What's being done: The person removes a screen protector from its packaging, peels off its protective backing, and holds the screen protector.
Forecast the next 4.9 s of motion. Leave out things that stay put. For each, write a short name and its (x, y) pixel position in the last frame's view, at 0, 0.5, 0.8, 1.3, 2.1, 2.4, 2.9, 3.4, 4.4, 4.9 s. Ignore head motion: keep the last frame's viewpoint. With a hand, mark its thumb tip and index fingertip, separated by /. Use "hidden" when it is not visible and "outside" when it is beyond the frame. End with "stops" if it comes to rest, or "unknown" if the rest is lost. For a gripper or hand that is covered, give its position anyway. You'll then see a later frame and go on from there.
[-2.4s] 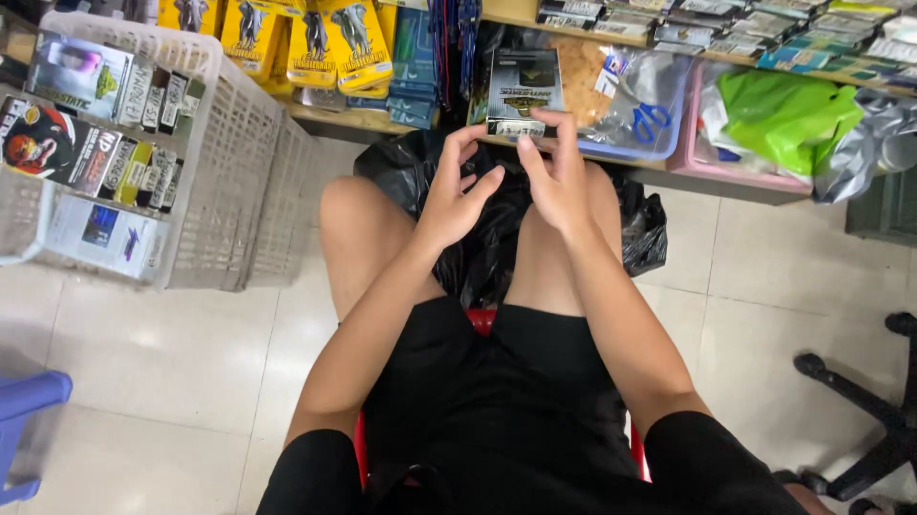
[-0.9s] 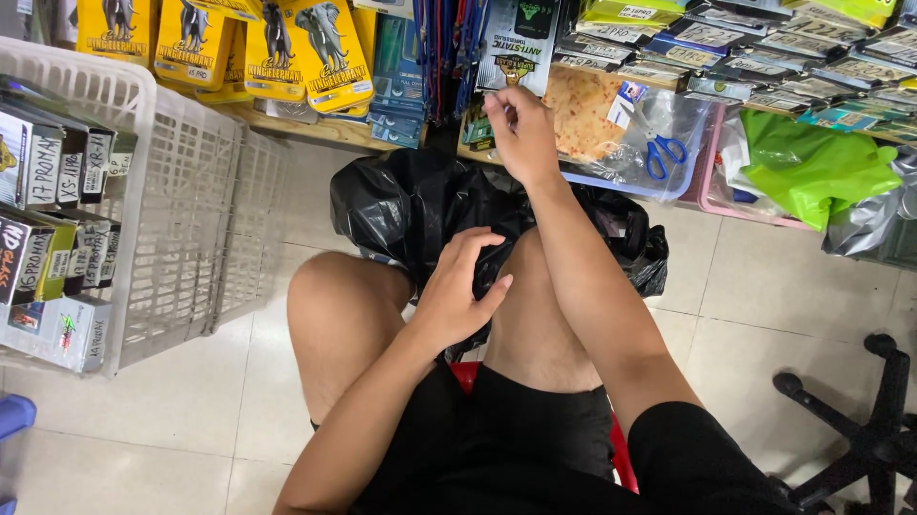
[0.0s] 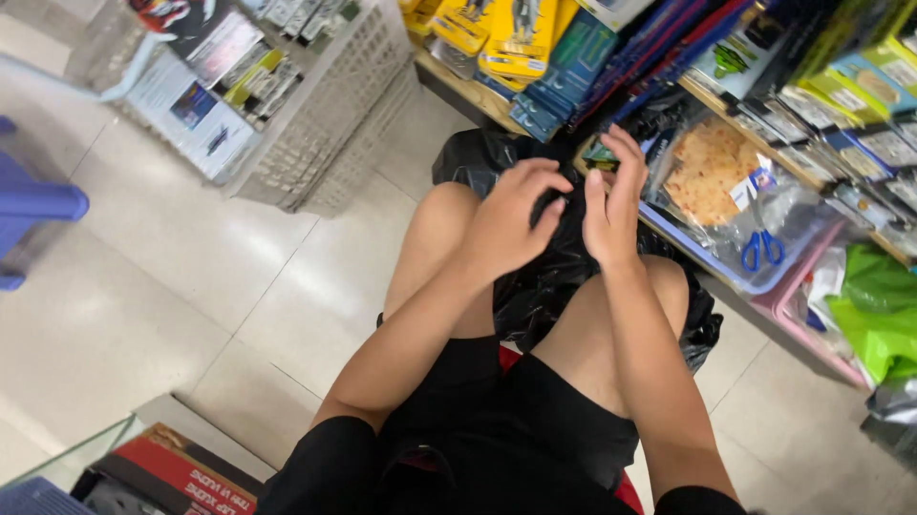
silver tempered glass box: outside outside outside outside (341, 391) (439, 508) outside outside outside outside
left hand: (561, 214)/(563, 198) (320, 91)/(302, 61) (284, 11)/outside (300, 12)/outside (324, 330)/(326, 284) (423, 511)/(432, 487) outside outside outside outside/(349, 423)
right hand: (589, 169)/(602, 138) (386, 253)/(376, 221) (345, 260)/(342, 231) (361, 251)/(358, 232) (453, 349)/(513, 296) (459, 482)/(479, 438) outside outside outside/(633, 503) outside

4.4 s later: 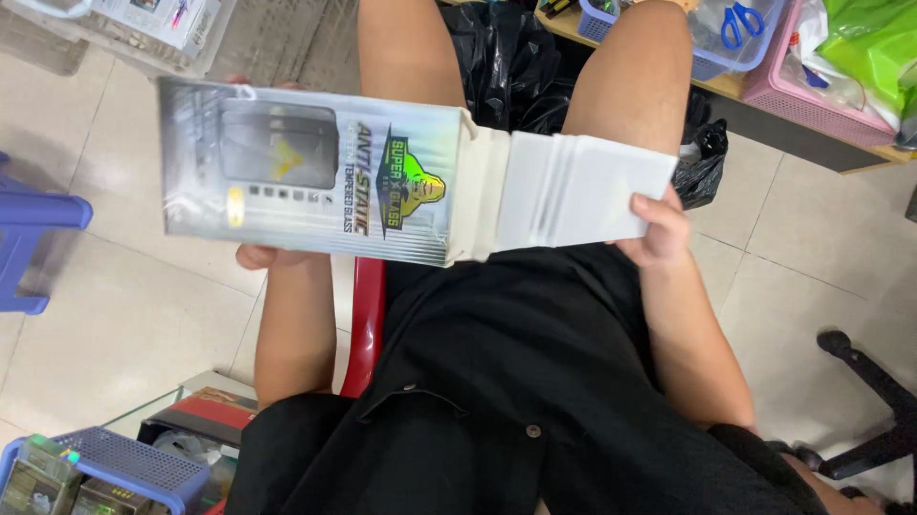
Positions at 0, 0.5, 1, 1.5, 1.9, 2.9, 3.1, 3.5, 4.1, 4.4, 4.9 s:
silver tempered glass box: (315, 172) (403, 166) (409, 173) (420, 188) (370, 271) stops
stack of white sleeves: (585, 190) (619, 200) (606, 193) (618, 233) stops
white protective sleeve: hidden hidden (650, 205) (673, 195) (719, 175) (586, 267) (575, 267) (551, 215) (581, 183) (561, 197) (448, 69)
black screen protector: hidden hidden hidden hidden hidden (658, 247) (659, 248) (661, 230) (598, 240) (592, 238) (525, 124)
left hand: (286, 254)/(256, 96) (385, 221)/(330, 113) (367, 218)/(333, 117) (349, 160)/(343, 112) (387, 159)/(375, 103) (573, 306)/(618, 235) (559, 302)/(609, 232) (525, 251)/(564, 178) (551, 225)/(600, 197) (545, 237)/(615, 216) (453, 100)/(575, 106)
right hand: (639, 202)/(614, 166) (685, 201)/(682, 194) (700, 198)/(711, 191) (749, 185)/(752, 178) (845, 147)/(875, 144) (670, 288)/(649, 233) (631, 297)/(625, 254) (713, 240)/(714, 217) (686, 173)/(670, 162) (676, 168)/(676, 127) (493, 316)/(471, 258)

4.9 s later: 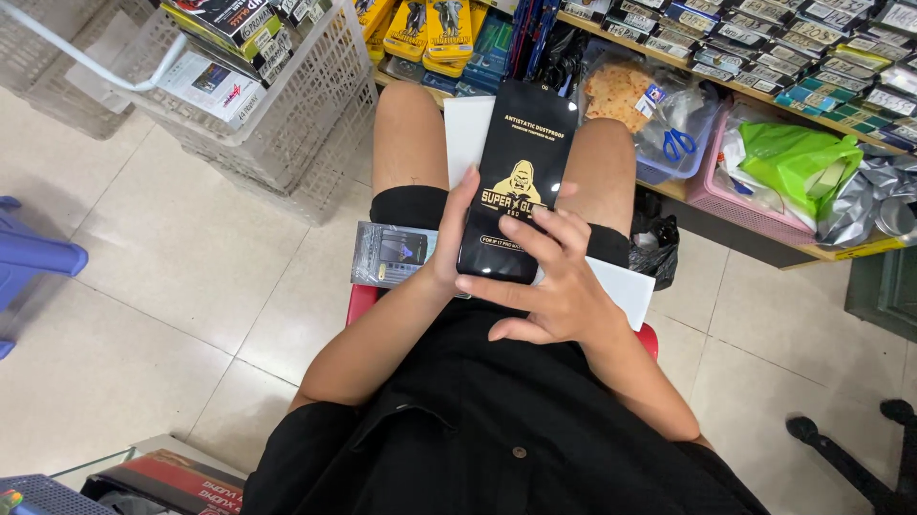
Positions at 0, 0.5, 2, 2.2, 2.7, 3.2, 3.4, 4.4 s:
white protective sleeve: (466, 143) (473, 147) (559, 245) (529, 247) (526, 234) (513, 242) (509, 250) (521, 232)
black screen protector: (519, 183) (522, 195) (593, 262) (583, 259) (698, 228) (657, 219) (642, 226) hidden
left hand: (467, 164)/(555, 176) (473, 178)/(535, 182) (563, 260)/(579, 250) (543, 238)/(550, 221) (532, 230)/(535, 212) (532, 227)/(536, 206) (533, 228)/(537, 212) (523, 214)/(529, 198)
right hand: (487, 337)/(472, 285) (511, 326)/(481, 254) (616, 238)/(626, 207) (611, 244)/(624, 222) (791, 236)/(848, 223) (721, 220)/(775, 208) (705, 222)/(755, 208) (545, 238)/(554, 186)

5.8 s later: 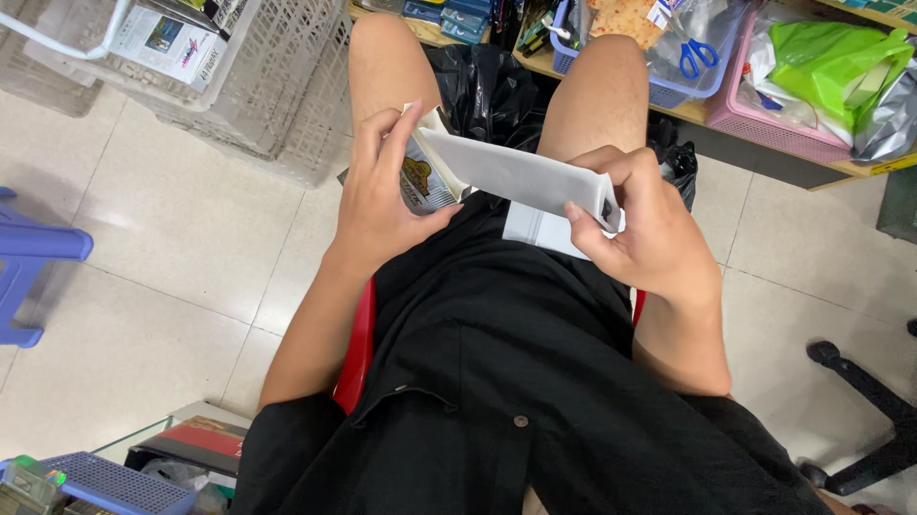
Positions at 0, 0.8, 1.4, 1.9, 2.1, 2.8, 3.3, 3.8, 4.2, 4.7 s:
silver tempered glass box: (427, 172) (475, 219) (448, 225) (442, 227) (374, 271) stops
white protective sleeve: hidden (613, 233) (621, 229) (655, 213) (648, 223) (556, 276) (556, 264) (557, 241) (507, 176) (514, 197)
black screen protector: hidden hidden hidden hidden hidden hidden hidden (642, 226) (699, 265) (555, 226)
left hand: (456, 205)/(417, 104) (499, 262)/(506, 157) (511, 251)/(493, 180) (510, 241)/(504, 182) (551, 255)/(561, 186) (544, 320)/(593, 253) (540, 307)/(578, 238) (532, 287)/(572, 215) (492, 238)/(540, 169) (512, 244)/(584, 209)
right hand: (567, 205)/(605, 183) (661, 187)/(681, 140) (664, 231)/(689, 189) (702, 213)/(705, 197) (715, 209)/(726, 177) (625, 242)/(631, 237) (597, 252)/(606, 235) (660, 208)/(680, 202) (834, 233)/(855, 201) (632, 205)/(661, 146)

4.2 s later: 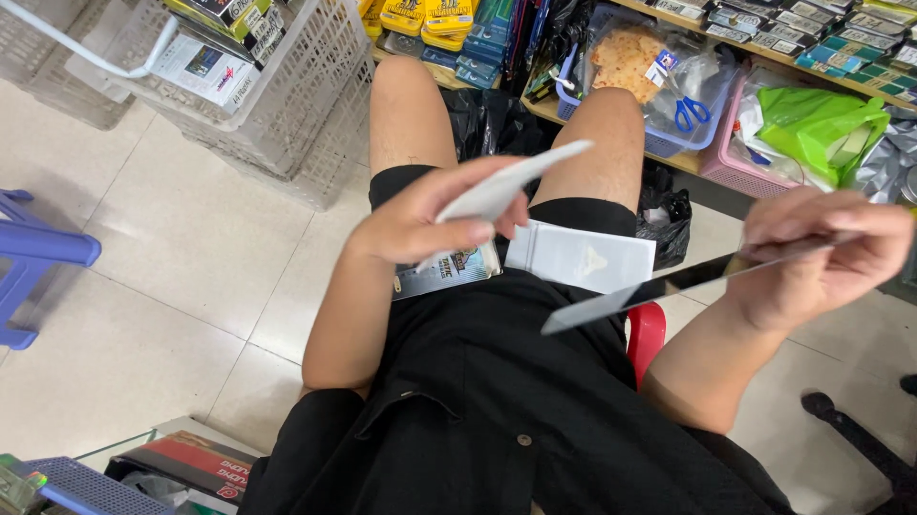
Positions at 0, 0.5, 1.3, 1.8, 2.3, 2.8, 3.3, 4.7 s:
white protective sleeve: (513, 182) (519, 203) (459, 97) (474, 100) (491, 108) (519, 122) (566, 161) (553, 207)
black screen protector: (688, 279) (555, 233) (510, 150) (517, 151) (531, 160) (552, 174) (581, 218) (734, 204)
left hand: (497, 239)/(542, 181) (515, 245)/(582, 221) (457, 136)/(539, 120) (467, 140)/(517, 147) (486, 144)/(537, 144) (509, 157)/(558, 171) (547, 199)/(593, 241) (536, 211)/(543, 194)
right hand: (808, 249)/(825, 222) (626, 213)/(652, 164) (477, 313)/(460, 263) (495, 295)/(469, 240) (550, 265)/(489, 213) (580, 239)/(518, 182) (649, 236)/(582, 154) (874, 248)/(859, 221)

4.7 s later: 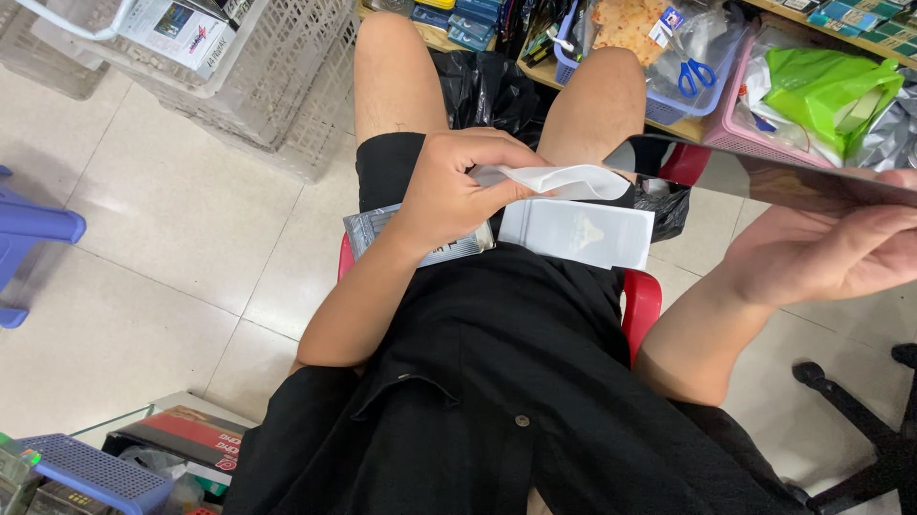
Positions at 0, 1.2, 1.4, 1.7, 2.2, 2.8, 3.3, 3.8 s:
silver tempered glass box: (408, 236) (408, 236) (408, 236) (408, 236) (408, 236) (432, 218) (469, 178) (478, 187)
white protective sleeve: (556, 182) (553, 189) (541, 171) (546, 171) (576, 167) (534, 191) (555, 183) hidden
black screen protector: (752, 175) (647, 174) (613, 153) hidden hidden hidden hidden hidden
left hand: (537, 186)/(545, 167) (557, 194)/(552, 178) (541, 173)/(542, 158) (538, 170)/(541, 151) (514, 203)/(503, 135) (476, 254)/(481, 163) (497, 209)/(467, 120) (507, 226)/(481, 128)
right hand: (905, 224)/(890, 193) (685, 164)/(749, 156) (658, 168)/(681, 136) (585, 194)/(589, 157) (584, 182)/(598, 154) (559, 197)/(570, 168) (597, 195)/(639, 170) (596, 198)/(603, 137)

